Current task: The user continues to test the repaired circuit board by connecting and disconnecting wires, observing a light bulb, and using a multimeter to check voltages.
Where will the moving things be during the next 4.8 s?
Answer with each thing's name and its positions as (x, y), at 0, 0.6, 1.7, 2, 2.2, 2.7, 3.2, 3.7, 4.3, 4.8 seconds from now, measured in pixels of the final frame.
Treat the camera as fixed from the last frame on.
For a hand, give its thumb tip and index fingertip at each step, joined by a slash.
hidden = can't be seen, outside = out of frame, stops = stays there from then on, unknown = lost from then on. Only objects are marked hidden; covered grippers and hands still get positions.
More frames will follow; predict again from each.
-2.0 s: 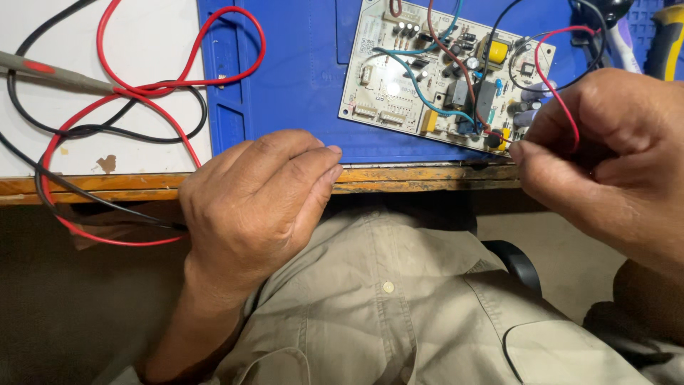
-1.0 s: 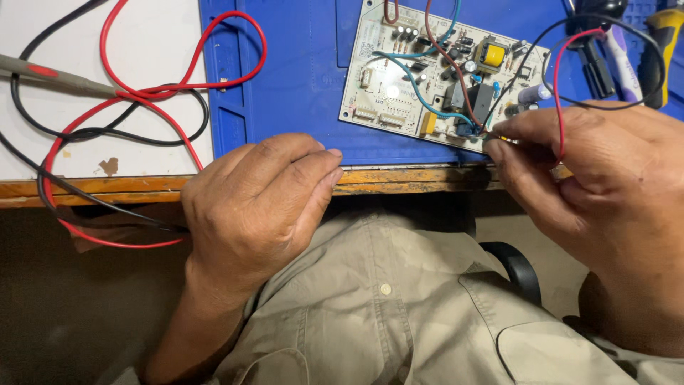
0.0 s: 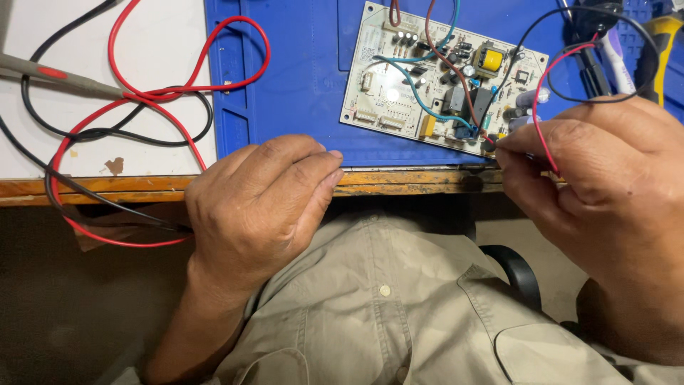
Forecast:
thin red lamp wire: (535, 107) (524, 107) (498, 96) (496, 93) (496, 94) (498, 97) (504, 88) (529, 140) (598, 161) (612, 189)
left hand: (332, 157)/(333, 160) (330, 157)/(332, 161) (332, 159)/(333, 162) (331, 159)/(331, 164) (331, 159)/(332, 163) (333, 160)/(333, 163) (336, 161)/(335, 160) (328, 146)/(328, 120) (466, 253)/(468, 223) (504, 260)/(491, 225)
right hand: (502, 134)/(511, 142) (504, 136)/(509, 141) (496, 130)/(513, 140) (491, 131)/(508, 139) (491, 132)/(511, 136) (500, 128)/(517, 140) (491, 141)/(507, 124) (554, 152)/(560, 136) (571, 204)/(547, 218) (558, 247)/(548, 270)

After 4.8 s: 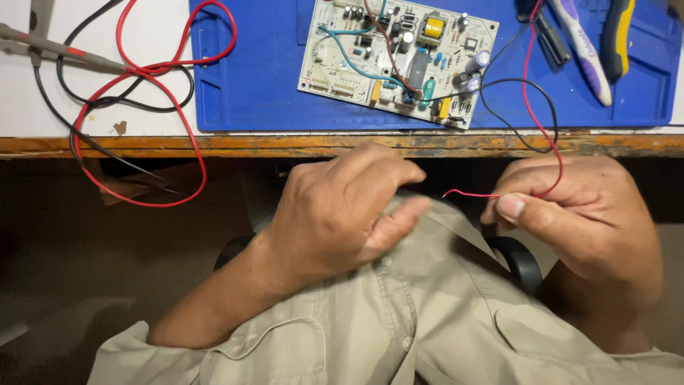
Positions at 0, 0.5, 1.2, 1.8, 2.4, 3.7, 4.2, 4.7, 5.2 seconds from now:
white circuit board: (399, 62) (399, 62) (396, 53) outside outside outside outside outside (388, 54)
thin red lamp wire: (549, 141) (592, 117) (670, 75) outside (548, 60) (529, 48) (549, 58) (552, 62) (577, 129)
left hand: (438, 208)/(419, 170) (329, 135)/(321, 123) (287, 99)/(288, 84) outside/(267, 13) outside/(263, 3) outside/(264, 1) outside/(264, 5) outside/(267, 12) (295, 95)/(284, 98)
right hand: (496, 199)/(494, 227) (558, 182)/(522, 184) (606, 136)/(557, 151) (599, 41)/(571, 40) (482, 42)/(459, 50) (473, 40)/(450, 59) (477, 47)/(453, 63) (478, 56)/(455, 71) (532, 149)/(511, 145)

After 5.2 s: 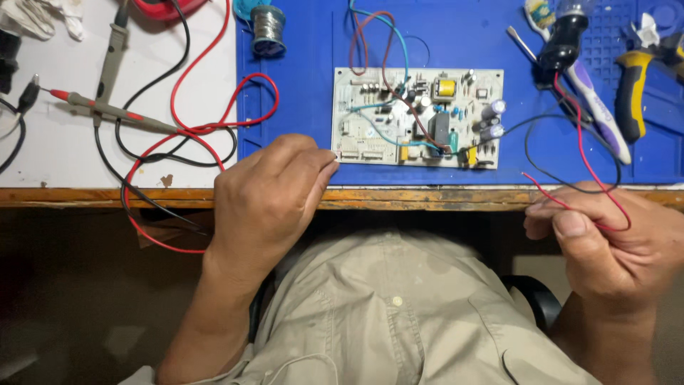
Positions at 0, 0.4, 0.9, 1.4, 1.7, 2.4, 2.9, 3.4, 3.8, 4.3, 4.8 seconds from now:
white circuit board: (418, 118) (429, 102) stops
thin red lamp wire: (606, 192) (612, 187) (593, 185) (583, 185) (597, 193) (590, 136) (556, 114) (546, 109) (537, 111) (535, 120) (512, 124)
thin black lamp wire: (561, 117) (561, 117) (561, 117) (561, 117) (561, 117) (515, 86) (510, 68) (515, 66) (531, 78) (542, 95) (527, 97)
left hand: (333, 158)/(324, 162) (413, 143)/(419, 155) (416, 147)/(413, 160) (435, 152)/(426, 180) (468, 210)/(455, 234) (439, 140)/(426, 153) (447, 125)/(415, 143) (444, 118)/(414, 144) (437, 112)/(416, 141) (456, 132)/(427, 151) (454, 137)/(436, 144)
right hand: (563, 210)/(540, 202) (564, 200)/(538, 197) (551, 195)/(532, 195) (530, 195)/(516, 215) (525, 227)/(504, 223) (529, 158)/(536, 159) (501, 143)/(504, 143) (496, 135)/(499, 141) (489, 131)/(504, 143) (481, 147)/(497, 157) (471, 153)/(485, 154)

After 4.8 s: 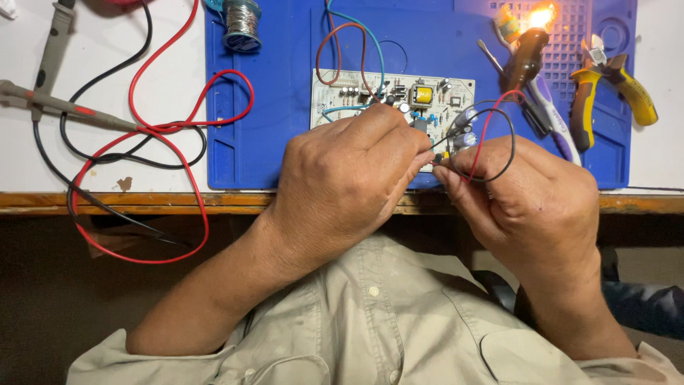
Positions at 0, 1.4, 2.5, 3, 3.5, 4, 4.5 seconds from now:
thin red lamp wire: (482, 137) (511, 184) (682, 17) (618, 160) (561, 132) (583, 130) (583, 130)
thin black lamp wire: (492, 109) (509, 114) (661, 160) stops
black-handled screwdriver: (518, 96) (518, 96) (518, 96) (518, 96) (518, 96) (541, 48) (549, 55)
purple and white toothbrush: (549, 107) (549, 107) (549, 107) (549, 107) (549, 107) outside (572, 62)
left hand: (429, 148)/(413, 155) (424, 142)/(419, 137) unknown
right hand: (443, 163)/(457, 164) (522, 147)/(533, 147) (679, 45)/(678, 56) (659, 124)/(681, 107) (533, 142)/(576, 80) (562, 77)/(577, 43) (656, 140)/outside

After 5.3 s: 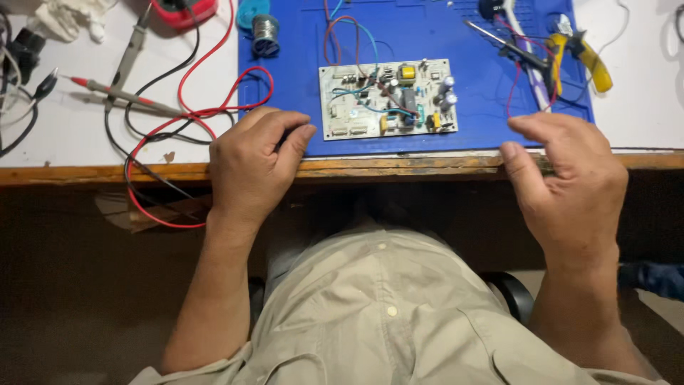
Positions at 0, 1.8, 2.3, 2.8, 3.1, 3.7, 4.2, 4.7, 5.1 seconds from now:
white circuit board: (388, 99) (388, 99) (388, 99) (388, 99) (388, 99) (388, 99) (388, 99) (387, 81) (384, 85)
left hand: (308, 125)/(305, 124) outside unknown

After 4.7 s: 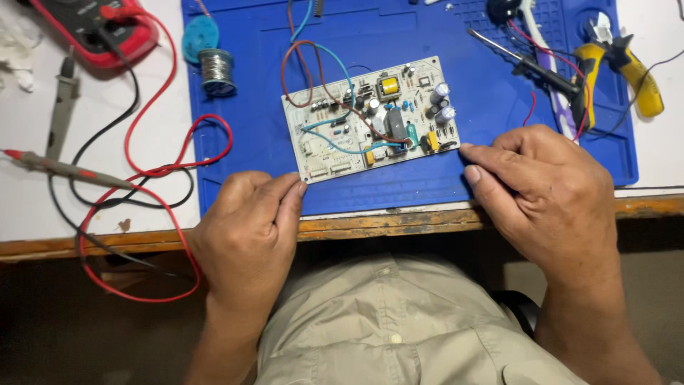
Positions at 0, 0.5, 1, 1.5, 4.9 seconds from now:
pair of grey multimeter probes: (62, 160) (62, 160) (62, 160) outside outside
left hand: (296, 180)/(294, 177) (296, 213)/(289, 202) (59, 211)/(55, 212) outside outside
right hand: (471, 163)/(466, 146) (499, 149)/(488, 139) unknown

